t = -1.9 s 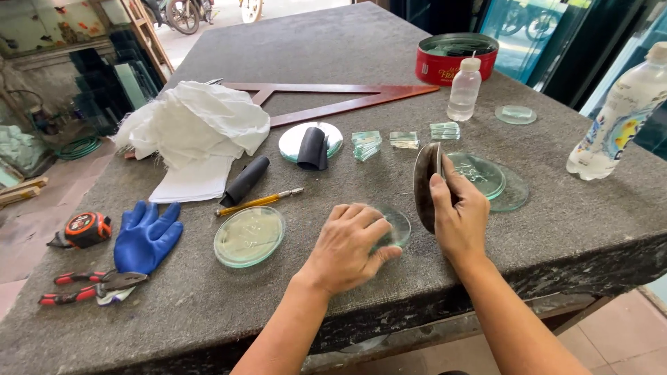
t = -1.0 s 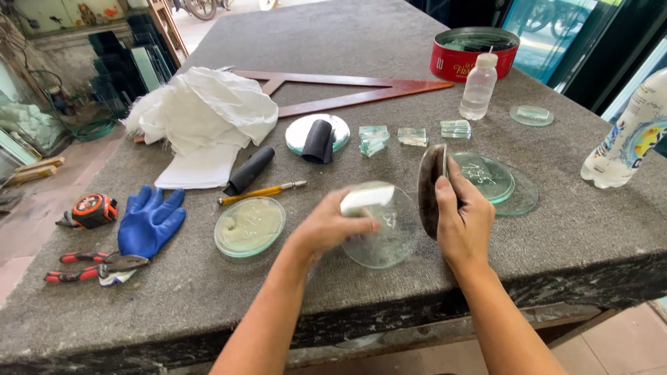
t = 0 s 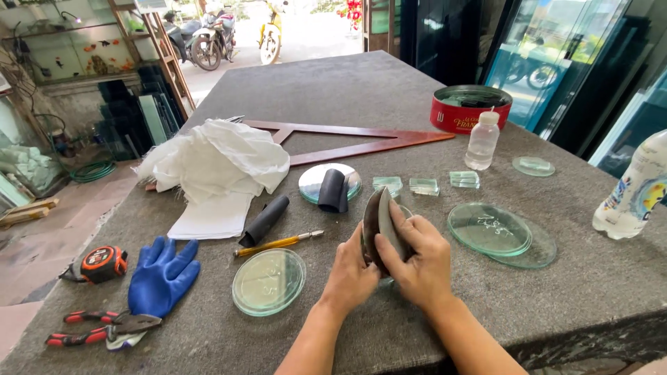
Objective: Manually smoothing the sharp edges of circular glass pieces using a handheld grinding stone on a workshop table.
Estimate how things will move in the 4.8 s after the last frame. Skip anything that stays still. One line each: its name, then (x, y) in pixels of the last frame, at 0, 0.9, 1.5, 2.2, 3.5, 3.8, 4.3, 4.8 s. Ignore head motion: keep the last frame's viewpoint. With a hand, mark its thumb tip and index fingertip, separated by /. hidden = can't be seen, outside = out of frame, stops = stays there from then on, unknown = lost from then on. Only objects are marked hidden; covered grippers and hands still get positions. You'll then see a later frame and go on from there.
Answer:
dark round grinding stone: (381, 229) (390, 232) (388, 228) (399, 220) (386, 222) (393, 222) (408, 231) (404, 220)
clear glass disc: (384, 244) (374, 263) (374, 251) (370, 249) (365, 247) (368, 249) (370, 249) (373, 241)
left hand: (383, 256)/(389, 223) (382, 251)/(380, 240) (377, 252)/(371, 246) (371, 254)/(367, 245) (368, 248)/(364, 230) (374, 250)/(377, 218) (373, 243)/(374, 237) (377, 236)/(376, 235)
right hand: (387, 224)/(395, 198) (401, 224)/(403, 202) (398, 222)/(403, 196) (400, 215)/(408, 194) (391, 225)/(400, 203) (400, 221)/(404, 200) (423, 210)/(424, 204) (412, 213)/(414, 197)

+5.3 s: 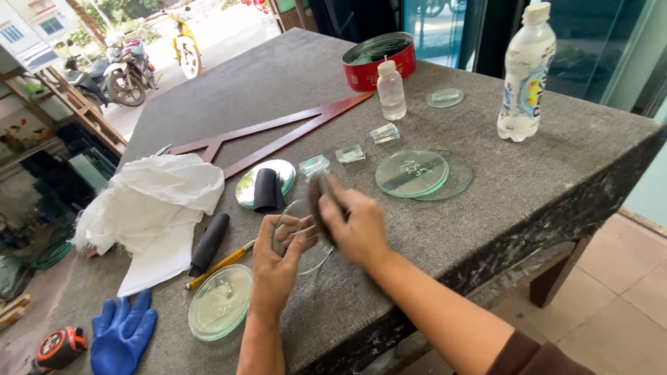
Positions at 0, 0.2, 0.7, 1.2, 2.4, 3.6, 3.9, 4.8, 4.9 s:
left hand: (304, 235)/(298, 226) (303, 236)/(296, 204) (303, 233)/(292, 217) (298, 233)/(288, 204) (291, 232)/(283, 216) (299, 232)/(293, 222) stops
right hand: (325, 198)/(324, 184) (324, 191)/(331, 183) (318, 202)/(328, 177) (313, 210)/(319, 182) (334, 182)/(337, 176) (311, 200)/(319, 182) (321, 189)/(329, 176) (315, 199)/(323, 178) (316, 204)/(324, 181)

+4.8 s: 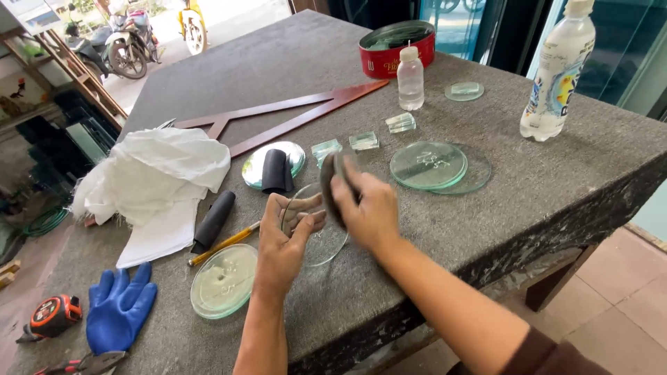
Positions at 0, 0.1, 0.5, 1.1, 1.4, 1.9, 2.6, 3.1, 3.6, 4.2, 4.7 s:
dark round grinding stone: (336, 191) (332, 189) (347, 191) (328, 198) (324, 196) (353, 178) (318, 196) (324, 202) (343, 192) (367, 174) (429, 194)
clear glass disc: (316, 225) (315, 220) (316, 224) (306, 223) (304, 224) (316, 214) (308, 221) (306, 224) (312, 217) (327, 224) (350, 242)
left hand: (312, 217)/(304, 208) (311, 217)/(304, 208) (307, 214)/(295, 195) (308, 210)/(301, 189) (305, 207)/(305, 195) (306, 211)/(302, 203) (314, 213)/(313, 186) (308, 213)/(307, 190) (302, 209)/(293, 214) (311, 206)/(305, 204) (380, 255)/(350, 213)
right hand: (330, 183)/(338, 164) (330, 189)/(338, 166) (351, 166)/(358, 162) (323, 195)/(333, 160) (326, 185)/(331, 162) (354, 163)/(363, 154) (319, 202)/(327, 171) (334, 185)/(334, 167) (346, 179)/(351, 161) (369, 156)/(371, 145) (441, 167)/(421, 192)

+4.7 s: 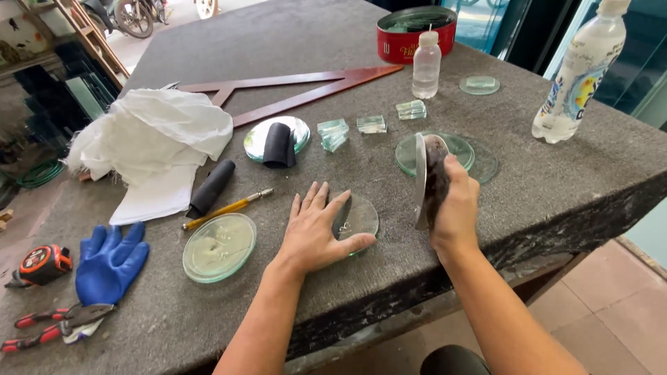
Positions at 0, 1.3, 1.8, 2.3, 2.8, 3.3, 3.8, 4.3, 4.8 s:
dark round grinding stone: (430, 182) (321, 199) (340, 176) (324, 189) (346, 178) (321, 183) (338, 171) (327, 184) (336, 177)
clear glass disc: (345, 222) (323, 194) (324, 204) (319, 204) (320, 204) (314, 205) (317, 202) (309, 209) (310, 206)
left hand: (374, 238)/(349, 193) (327, 198)/(328, 178) (325, 208)/(325, 182) (321, 207)/(322, 176) (325, 209)/(319, 181) (318, 206)/(316, 181) (319, 209)/(316, 179) (319, 215)/(312, 199) (317, 212)/(308, 191)
right hand: (447, 156)/(423, 180) (321, 225)/(323, 179) (335, 179)/(340, 153) (332, 183)/(337, 154) (354, 157)/(345, 163) (326, 183)/(329, 150) (342, 158)/(346, 143) (336, 178)/(331, 158) (333, 170)/(338, 157)

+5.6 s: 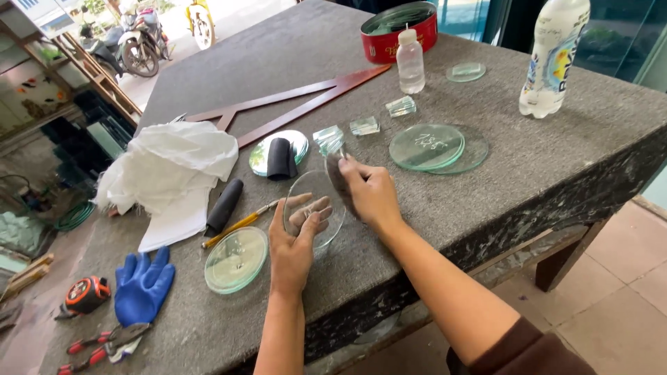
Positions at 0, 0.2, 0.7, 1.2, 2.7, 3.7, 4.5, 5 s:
clear glass disc: (315, 209) (314, 212) (315, 213) (318, 200) (312, 211) (314, 210) (300, 212) (304, 208)
left hand: (318, 212)/(311, 196) (317, 211)/(312, 195) (319, 209)/(320, 199) (318, 201)/(318, 197) (315, 209)/(308, 198) (316, 201)/(314, 190) (304, 204)/(296, 212) (304, 205)/(302, 208)
right hand: (333, 168)/(334, 162) (337, 169)/(336, 171) (338, 164)/(339, 179) (332, 177)/(340, 153) (332, 176)/(336, 157) (337, 170)/(330, 164) (343, 168)/(345, 182) (328, 184)/(333, 163)

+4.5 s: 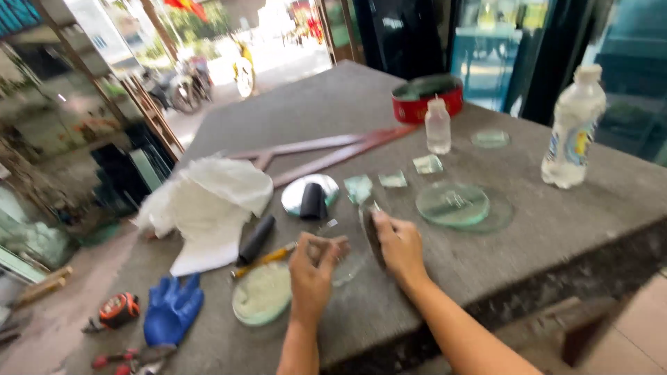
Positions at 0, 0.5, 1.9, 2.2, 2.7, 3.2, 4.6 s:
dark round grinding stone: (372, 235) (366, 235) (362, 239) (359, 241) (368, 234) (369, 238) (369, 232)
clear glass disc: (335, 253) (339, 250) (335, 258) (334, 257) (337, 257) (335, 257) (328, 267)
left hand: (339, 246)/(331, 253) (339, 247)/(336, 249) (343, 251)/(333, 244) (342, 249)/(339, 232) (341, 248)/(340, 236) (338, 247)/(337, 236) (334, 258)/(331, 238)
right hand: (378, 216)/(377, 229) (364, 230)/(368, 211) (362, 232)/(362, 212) (359, 232)/(359, 213) (365, 226)/(368, 210) (368, 217)/(370, 208) (378, 216)/(379, 208)

